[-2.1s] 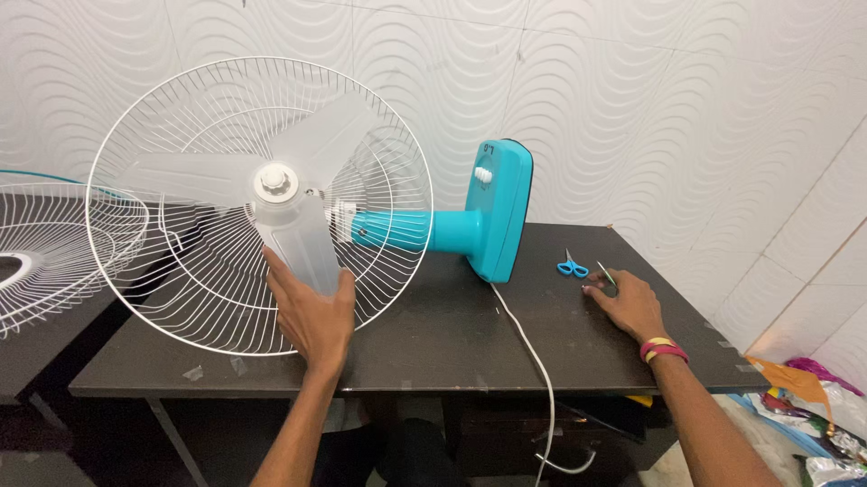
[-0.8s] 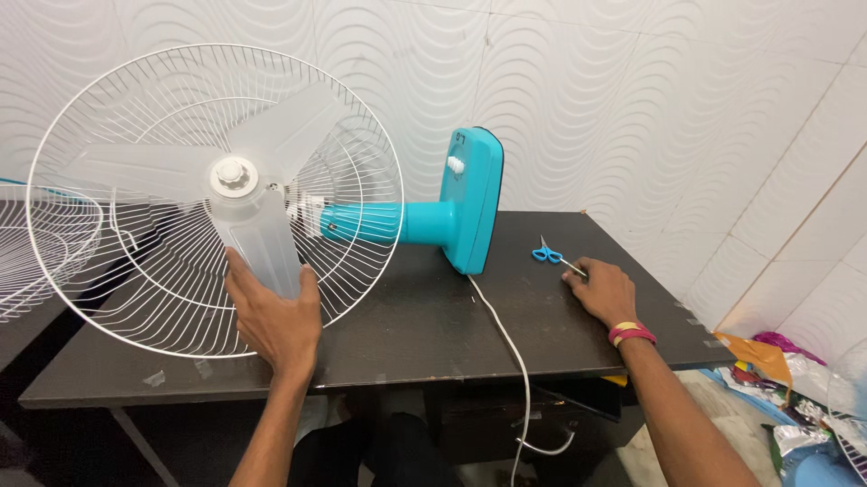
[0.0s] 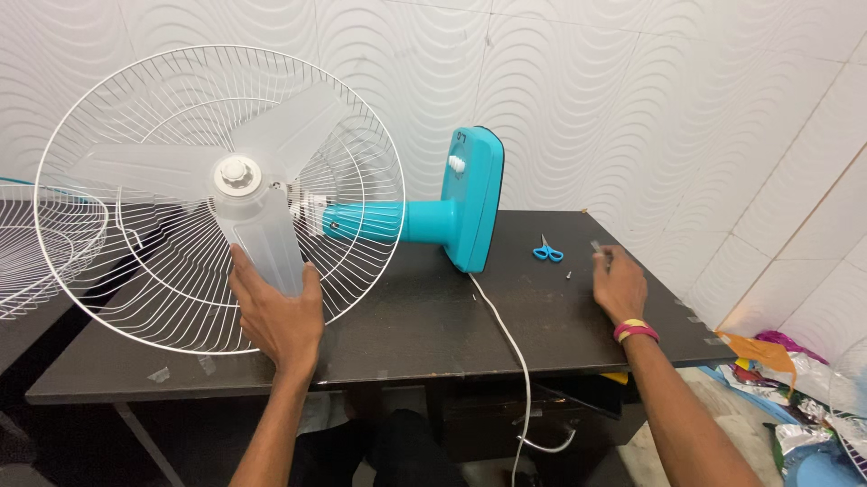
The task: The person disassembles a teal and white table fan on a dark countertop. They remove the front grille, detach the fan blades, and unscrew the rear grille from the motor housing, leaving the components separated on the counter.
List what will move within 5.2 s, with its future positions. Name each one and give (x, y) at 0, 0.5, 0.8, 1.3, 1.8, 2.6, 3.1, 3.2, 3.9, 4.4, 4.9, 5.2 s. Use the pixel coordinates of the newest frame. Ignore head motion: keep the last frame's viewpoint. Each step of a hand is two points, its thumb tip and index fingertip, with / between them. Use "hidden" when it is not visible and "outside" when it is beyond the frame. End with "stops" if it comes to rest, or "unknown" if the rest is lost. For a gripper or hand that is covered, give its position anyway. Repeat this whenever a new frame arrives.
green-handled screwdriver: (606, 257) (601, 275) (599, 278) (601, 302) stops
white round blade cap: (237, 173) (237, 173) (237, 173) (237, 173) (243, 198) (289, 211) (291, 211) (293, 210) (296, 209) (291, 206) (289, 206) (280, 213)
translucent three-blade fan propeller: (240, 188) (238, 189) (242, 192) (251, 201) (246, 216) (282, 221) (272, 220) (277, 218) (292, 221) (277, 220) stops
left hand: (310, 270)/(228, 250) (310, 270)/(227, 249) (314, 272)/(224, 252) (309, 275)/(205, 240) (324, 281)/(227, 259) (353, 311)/(260, 268) (288, 246)/(242, 233) (256, 224)/(231, 211) (274, 192)/(266, 169) (246, 234)/(227, 218) (318, 263)/(291, 266) (295, 242)/(248, 190)
right hand: (597, 254)/(604, 252) (600, 275)/(603, 266) (600, 266)/(614, 264) (518, 237)/(522, 235) (215, 208)/(247, 174) (277, 217)/(304, 204) (284, 220)/(311, 193) (286, 221)/(315, 195) (289, 218)/(305, 196) (276, 206)/(321, 204) (263, 203)/(330, 215) (282, 227)/(269, 186)

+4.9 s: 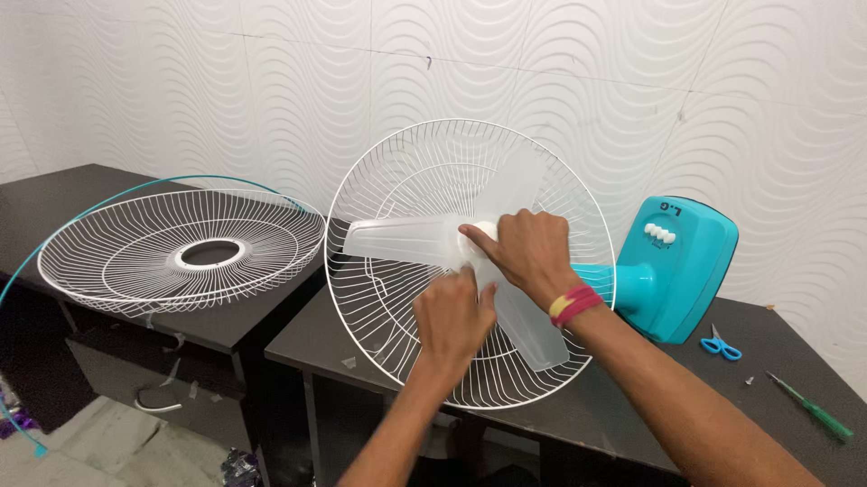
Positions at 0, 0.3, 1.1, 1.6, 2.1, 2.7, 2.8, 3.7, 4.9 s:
left hand: (495, 289)/(471, 286) (484, 267)/(461, 219) (498, 263)/(478, 202) (497, 268)/(465, 212) stops
right hand: (465, 230)/(513, 249) (484, 254)/(480, 219) (489, 243)/(513, 252) (482, 246)/(494, 233) (490, 249)/(480, 223) (500, 235)/(504, 225) (501, 240)/(499, 209) (523, 225)/(517, 214) (483, 241)/(490, 217)

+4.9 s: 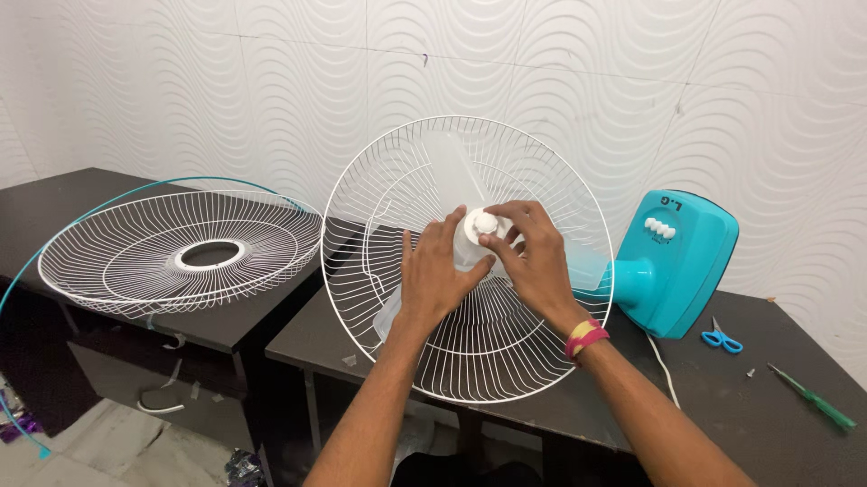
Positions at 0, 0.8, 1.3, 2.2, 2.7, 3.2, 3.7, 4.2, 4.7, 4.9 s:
white round blade cap: (482, 225) (613, 349) (660, 357) (784, 405) (792, 408) stops
left hand: (494, 259)/(459, 208) (493, 260)/(458, 207) (492, 259)/(459, 206) (494, 261)/(460, 206) (485, 231)/(464, 206) (486, 232)/(456, 210) (479, 230)/(459, 209) (490, 225)/(462, 211) stops
right hand: (481, 238)/(488, 214) (614, 361)/(624, 341) (659, 366)/(670, 348) (779, 389)/(790, 376) (572, 245)/(576, 228) (487, 236)/(501, 237) (485, 239)/(503, 234) (486, 239)/(504, 234) (486, 238)/(510, 239) (484, 237)/(509, 232)

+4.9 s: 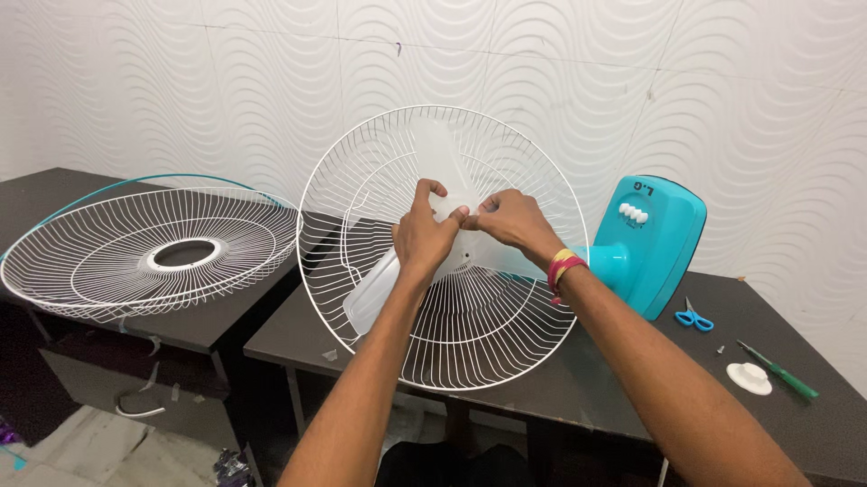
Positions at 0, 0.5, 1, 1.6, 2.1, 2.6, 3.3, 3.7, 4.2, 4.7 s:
left hand: (468, 211)/(441, 194) (462, 208)/(440, 193) (454, 214)/(438, 194) (443, 216)/(440, 196) (444, 215)/(439, 194) (449, 214)/(442, 197) (462, 233)/(442, 195) (462, 233)/(436, 198) (459, 224)/(435, 195) (460, 224)/(437, 197)
right hand: (461, 224)/(487, 218) (458, 223)/(485, 228) (462, 223)/(483, 224) (465, 227)/(484, 225) (466, 228)/(484, 224) (469, 229)/(486, 223) (477, 230)/(485, 225) (528, 203)/(532, 178) (448, 305)/(465, 260) (437, 280)/(457, 246)

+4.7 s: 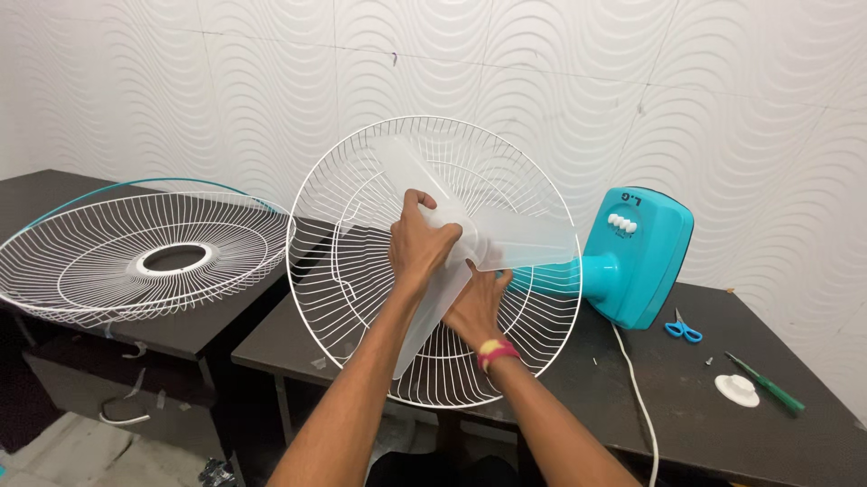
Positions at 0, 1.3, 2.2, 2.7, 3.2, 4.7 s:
translucent three-blade fan propeller: (458, 237) (458, 233) (451, 198) (395, 186) (333, 185) (136, 182)
left hand: (452, 233)/(430, 205) (461, 229)/(418, 210) (467, 191)/(428, 165) (399, 179)/(360, 168) (366, 226)/(252, 170) (95, 251)/(99, 237)
right hand: (429, 288)/(450, 254) (458, 253)/(482, 245) (457, 265)/(467, 238) (507, 159)/(490, 182) (451, 163)/(427, 185) (249, 185)/(217, 164)

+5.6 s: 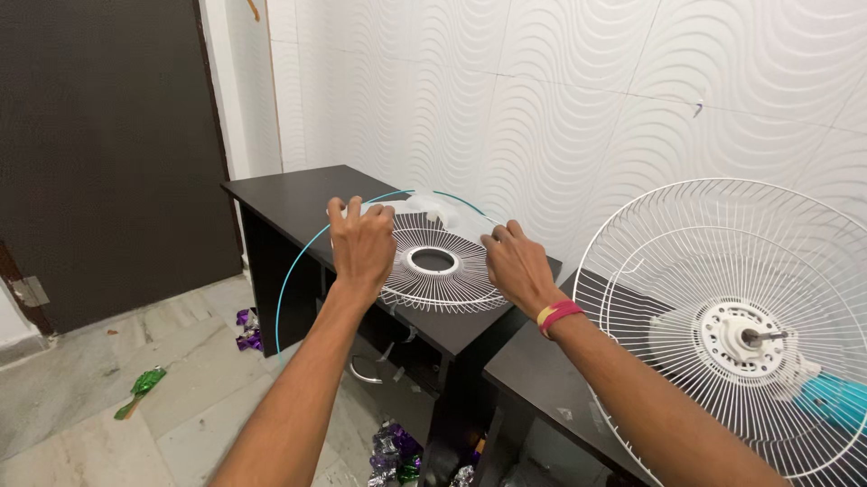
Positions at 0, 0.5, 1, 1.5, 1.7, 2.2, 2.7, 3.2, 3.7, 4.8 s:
translucent three-blade fan propeller: (427, 211) (429, 244) (427, 252) (431, 248) (429, 250) (428, 251) (416, 250) stops
left hand: (379, 216)/(386, 214) (382, 251)/(379, 262) (373, 271)/(373, 276) (373, 283)/(371, 272) (374, 281)/(369, 261) (390, 270)/(376, 255) (496, 246)/(486, 235) (672, 319)/(669, 289) (694, 360)/(697, 315) (709, 358)/(699, 324)
right hand: (495, 255)/(487, 239) (489, 278)/(485, 265) (478, 298)/(482, 275) (477, 300)/(474, 286) (480, 297)/(475, 286) (475, 290)/(482, 281) (527, 308)/(524, 295) (731, 347)/(792, 317) (705, 371)/(745, 341) (713, 361)/(747, 334)

